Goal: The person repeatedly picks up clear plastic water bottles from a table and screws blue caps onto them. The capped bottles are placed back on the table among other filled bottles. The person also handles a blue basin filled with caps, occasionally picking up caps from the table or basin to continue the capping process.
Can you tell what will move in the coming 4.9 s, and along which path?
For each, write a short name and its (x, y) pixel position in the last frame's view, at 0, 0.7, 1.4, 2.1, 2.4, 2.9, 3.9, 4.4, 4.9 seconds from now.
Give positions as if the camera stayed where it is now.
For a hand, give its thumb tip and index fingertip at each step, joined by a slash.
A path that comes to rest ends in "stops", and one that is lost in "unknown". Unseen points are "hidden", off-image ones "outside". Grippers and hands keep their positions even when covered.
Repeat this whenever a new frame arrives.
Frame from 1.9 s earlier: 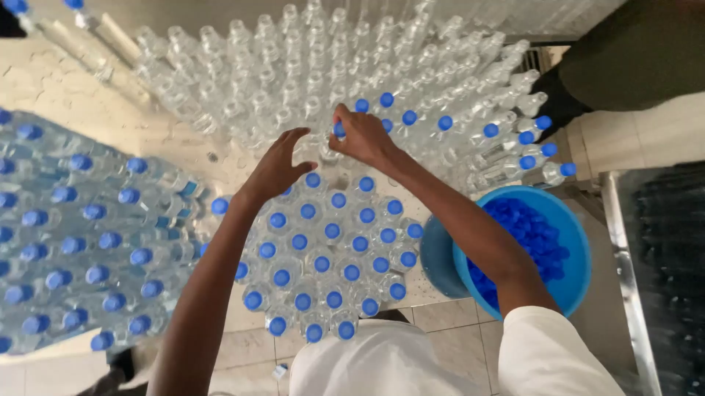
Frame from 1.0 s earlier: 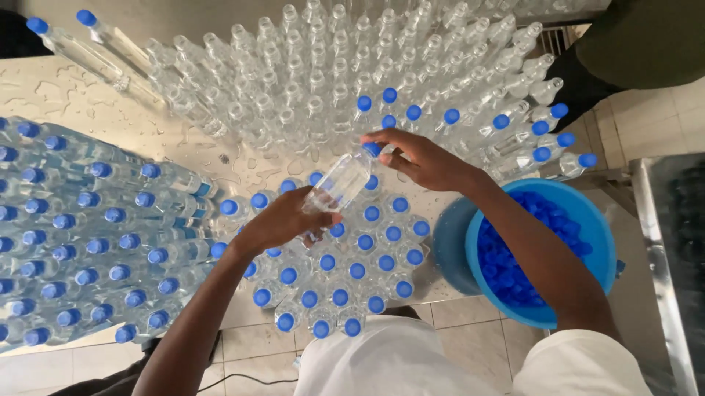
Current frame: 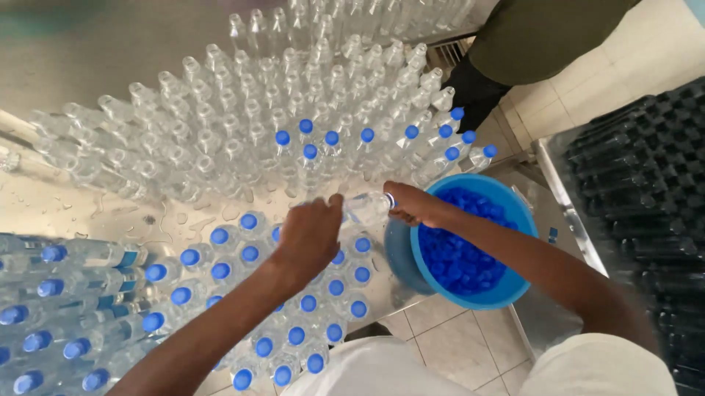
clear bottle with blue cap: (350, 212) (316, 209) (319, 216) stops
clear bottle with blue cap: (311, 172) (311, 172) (299, 179) (301, 259) (313, 271) (297, 282) (283, 167) (263, 209) (268, 214)
clear bottle with blue cap: (286, 161) (286, 161) (286, 161) (286, 161) (286, 161) (286, 161) (286, 161) (286, 161) (271, 165)
left hand: (333, 248)/(330, 210) (298, 199)/(297, 202) (286, 191)/(284, 165) (283, 300)/(295, 282) (298, 314)/(302, 287) (287, 324)/(302, 304) (283, 201)/(265, 155) (236, 164)/(261, 186) (277, 203)/(252, 143)
right hand: (379, 184)/(386, 205) (313, 205)/(318, 194) (300, 174)/(305, 158) (348, 237)/(340, 220) (357, 226)/(372, 250) (356, 248)/(337, 232) (311, 129)/(313, 139) (256, 192)/(264, 179) (280, 164)/(281, 145)

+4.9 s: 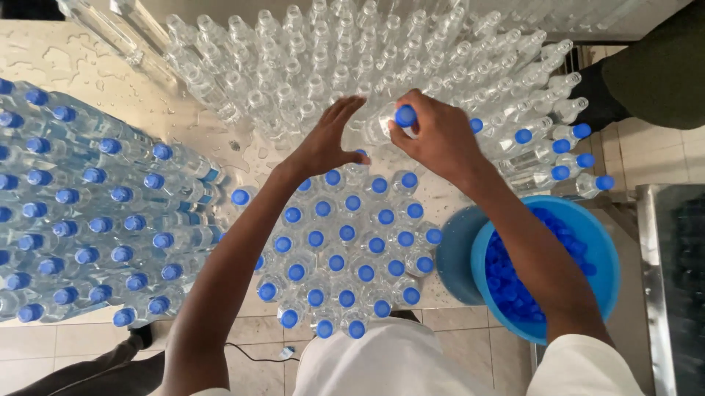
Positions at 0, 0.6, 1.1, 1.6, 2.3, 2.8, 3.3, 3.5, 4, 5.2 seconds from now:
clear bottle with blue cap: (387, 128) (384, 231) (387, 256) (380, 268) (388, 357) (432, 212) (400, 153) (381, 171) stops
clear bottle with blue cap: (406, 120) (406, 120) (406, 120) (406, 120) (406, 120) (406, 120) (406, 120) (406, 120) (395, 126) (409, 223)
left hand: (369, 167)/(366, 100) (362, 267)/(367, 216) (355, 294)/(378, 249) (346, 313)/(368, 285) (341, 371)/(379, 395) (405, 239)/(408, 207) (387, 121)/(391, 138) (379, 126)/(383, 150) (373, 144)/(376, 116) (392, 260)/(410, 228)
right hand: (394, 129)/(401, 110) (431, 200)/(463, 245) (446, 222)/(458, 264) (434, 265)/(430, 249) outside/(472, 337) (471, 193)/(486, 224) (401, 144)/(411, 132) (376, 166)/(382, 153) (392, 120)/(408, 104) (455, 179)/(461, 219)

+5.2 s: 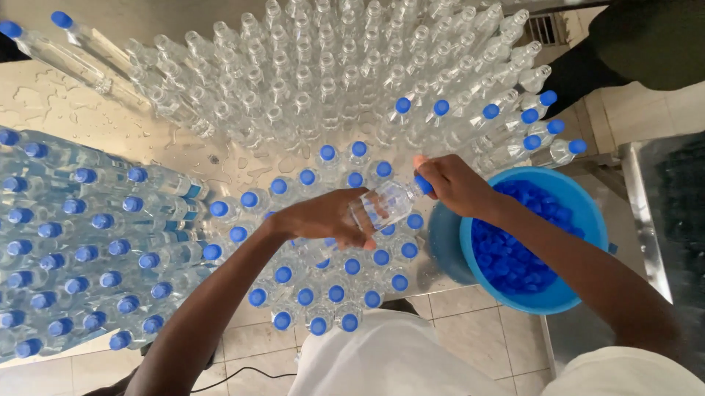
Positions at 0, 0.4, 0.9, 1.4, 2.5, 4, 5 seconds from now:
clear bottle with blue cap: (381, 207) (379, 272) (441, 238) (434, 179) hidden (413, 194) (413, 194)
clear bottle with blue cap: (392, 128) (392, 128) (392, 128) (392, 128) (520, 178) (458, 326) (404, 164)
left hand: (367, 245)/(384, 212) (365, 290)/(391, 288) (447, 260)/(455, 262) (445, 161)/(434, 150) (512, 205)/(497, 142) (455, 334)/(477, 315) (410, 161)/(401, 135)
right hand: (422, 158)/(435, 197) (453, 278)/(444, 239) (505, 205)/(501, 209) (444, 169)/(454, 160) (525, 127)/(521, 112) (524, 314)/(504, 264) (398, 157)/(399, 146)

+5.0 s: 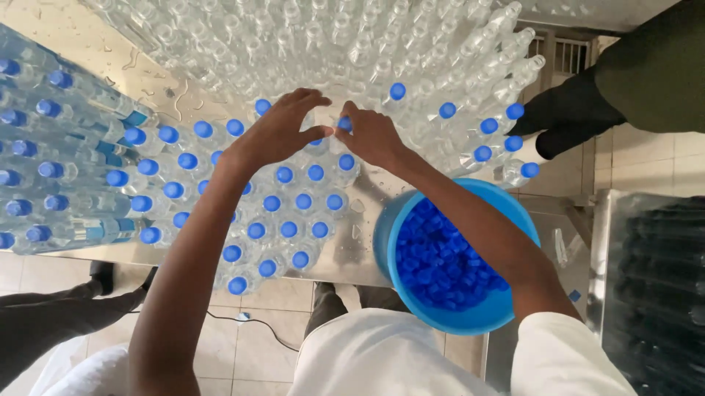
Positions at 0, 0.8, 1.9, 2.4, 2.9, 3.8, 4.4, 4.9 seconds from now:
clear bottle with blue cap: (387, 113) (418, 184) (389, 242) (393, 282) (386, 255) (407, 242) (375, 198) (368, 190)
left hand: (330, 132)/(332, 104) (421, 234)/(417, 147) (394, 250)/(412, 237) (423, 309)/(424, 282) (373, 269)/(385, 248) (402, 261)/(400, 235) (392, 233)/(373, 210) (396, 257)/(384, 236)
right hand: (338, 131)/(345, 121) (430, 174)/(429, 154) (432, 181)/(425, 176) (438, 232)/(461, 253) (420, 234)/(446, 250) (448, 209)/(455, 228) (366, 184)/(375, 170) (424, 114)/(443, 106)

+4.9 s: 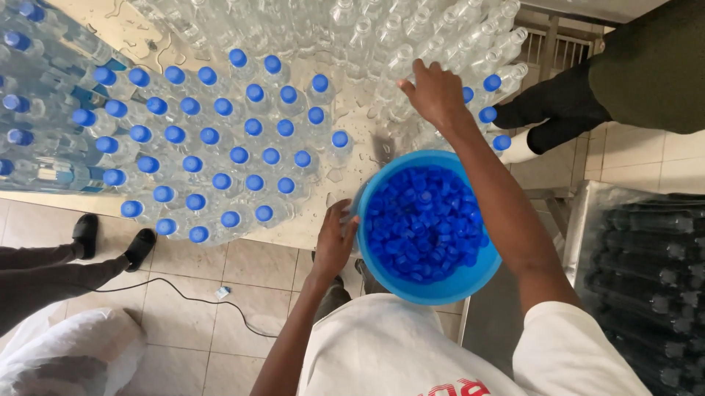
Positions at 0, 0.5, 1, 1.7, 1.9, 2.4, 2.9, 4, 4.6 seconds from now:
clear bottle with blue cap: (407, 109) (378, 202) (347, 259) (332, 313) (328, 291) (346, 206) (334, 182) stops
clear bottle with blue cap: (433, 139) (433, 139) (433, 139) (433, 139) (433, 139) (433, 139) (438, 140) (363, 257) (345, 286)
left hand: (357, 218)/(350, 202) (394, 221)/(382, 165) (352, 269)/(374, 237) (339, 311)/(361, 330) (327, 296)/(371, 308) (357, 223)/(329, 183) (351, 205)/(349, 185) (362, 286)/(368, 240) (338, 317)/(362, 279)
right hand: (399, 81)/(419, 75) (391, 161)/(386, 135) (379, 207)/(410, 220) (386, 327)/(395, 283) (374, 261)/(392, 258) (343, 192)/(350, 184) (442, 127)/(465, 117) (404, 215)/(429, 251) (395, 265)/(395, 234)

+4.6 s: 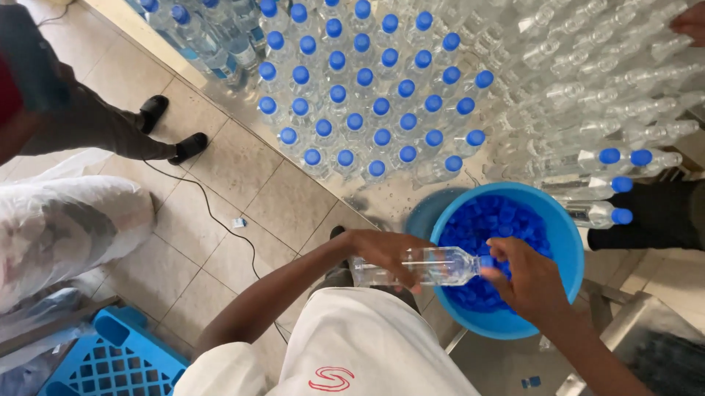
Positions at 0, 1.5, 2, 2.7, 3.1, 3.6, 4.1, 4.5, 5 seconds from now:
clear bottle with blue cap: (419, 267) (424, 187) stops
clear bottle with blue cap: (569, 164) (583, 168) (601, 201) (521, 192) (519, 233) (469, 287) (420, 230) (418, 211) (411, 198)
left hand: (417, 290)/(444, 269) (417, 221)/(422, 219) (542, 253)/(553, 187) (537, 191)/(527, 197) (513, 252)/(520, 241) (455, 299)/(464, 315) (409, 250)/(415, 211) (384, 216)/(386, 208) (447, 247)/(455, 242)
right hand: (482, 272)/(491, 244) (609, 159)/(632, 145) (615, 219)/(644, 206) (593, 184)/(595, 164) (578, 221)/(578, 219) (539, 320)/(540, 284) (460, 222)/(455, 221) (424, 197)/(429, 182) (589, 176)/(613, 174)

